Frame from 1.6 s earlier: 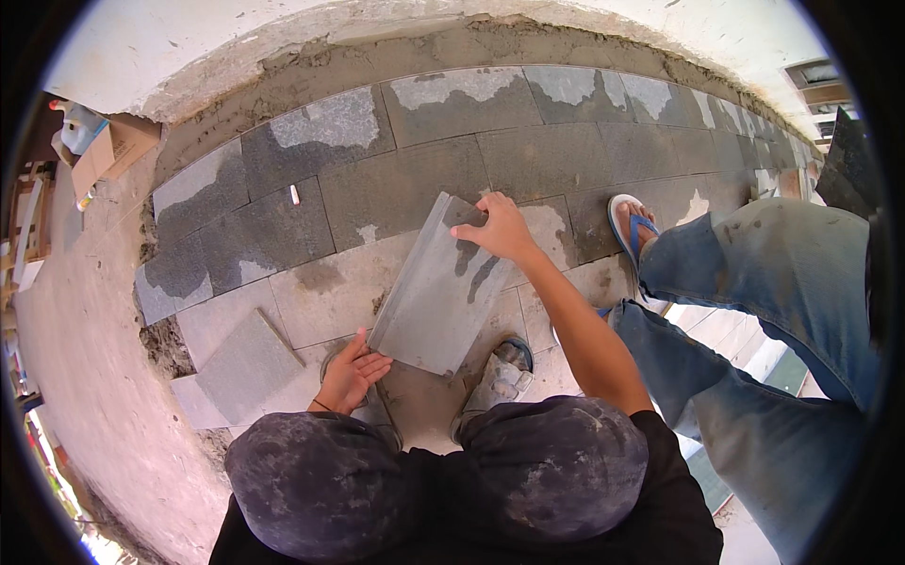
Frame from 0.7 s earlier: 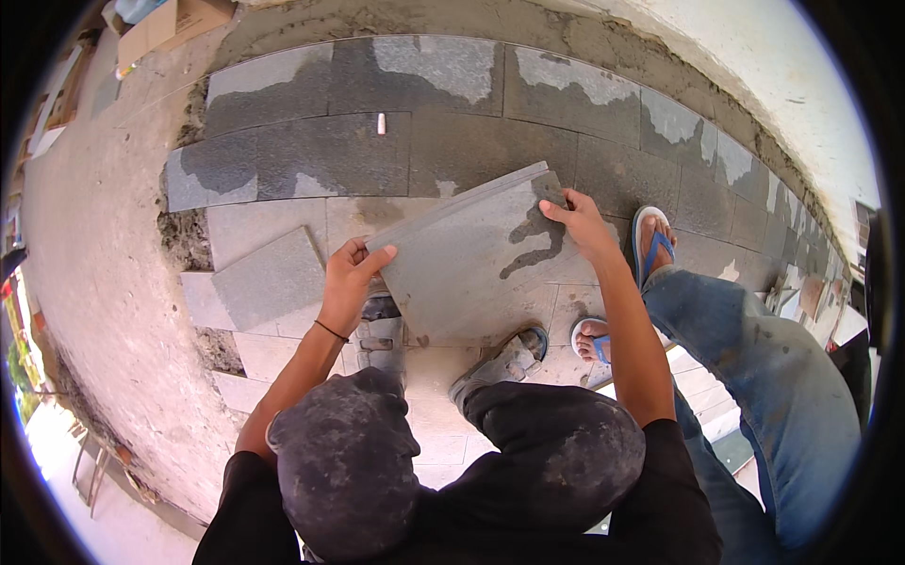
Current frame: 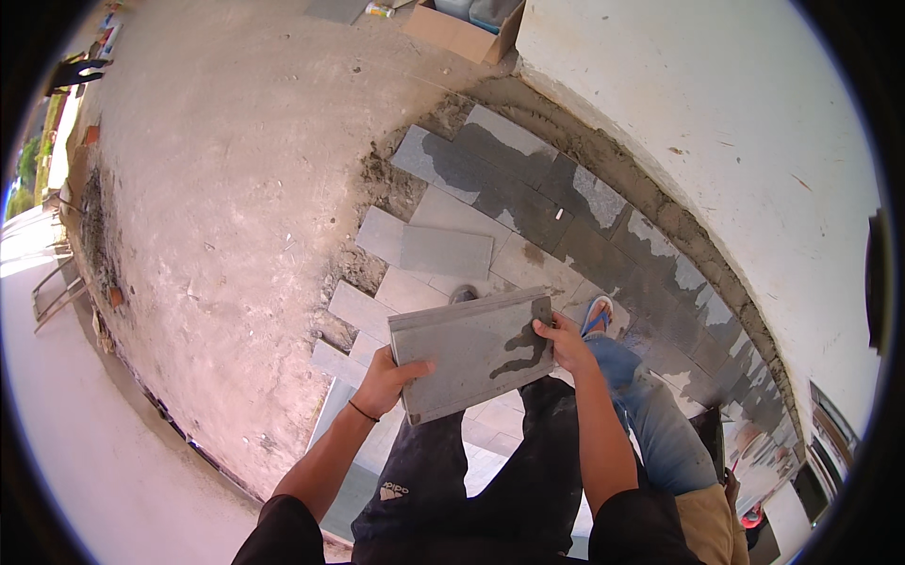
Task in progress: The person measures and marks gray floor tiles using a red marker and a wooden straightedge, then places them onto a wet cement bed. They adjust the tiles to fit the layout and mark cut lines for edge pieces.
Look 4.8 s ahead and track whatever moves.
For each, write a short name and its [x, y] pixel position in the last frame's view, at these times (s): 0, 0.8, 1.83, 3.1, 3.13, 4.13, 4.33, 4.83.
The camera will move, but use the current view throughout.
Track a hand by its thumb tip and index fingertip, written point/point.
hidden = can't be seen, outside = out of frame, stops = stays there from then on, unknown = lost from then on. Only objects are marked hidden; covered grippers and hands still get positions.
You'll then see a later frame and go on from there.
stack of gray rectangular tiles: [472, 352] [149, 194] [274, 158] [341, 244] stops
left hand: [427, 370]/[431, 350] [125, 219]/[129, 197] [245, 150]/[268, 152] [338, 224]/[341, 229] [339, 225]/[342, 229] [344, 232]/[347, 235] stops
right hand: [534, 322]/[530, 315] [348, 312]/[356, 325] [266, 207]/[282, 216] [326, 232]/[349, 240] [326, 232]/[350, 240] [341, 238]/[351, 240] stops

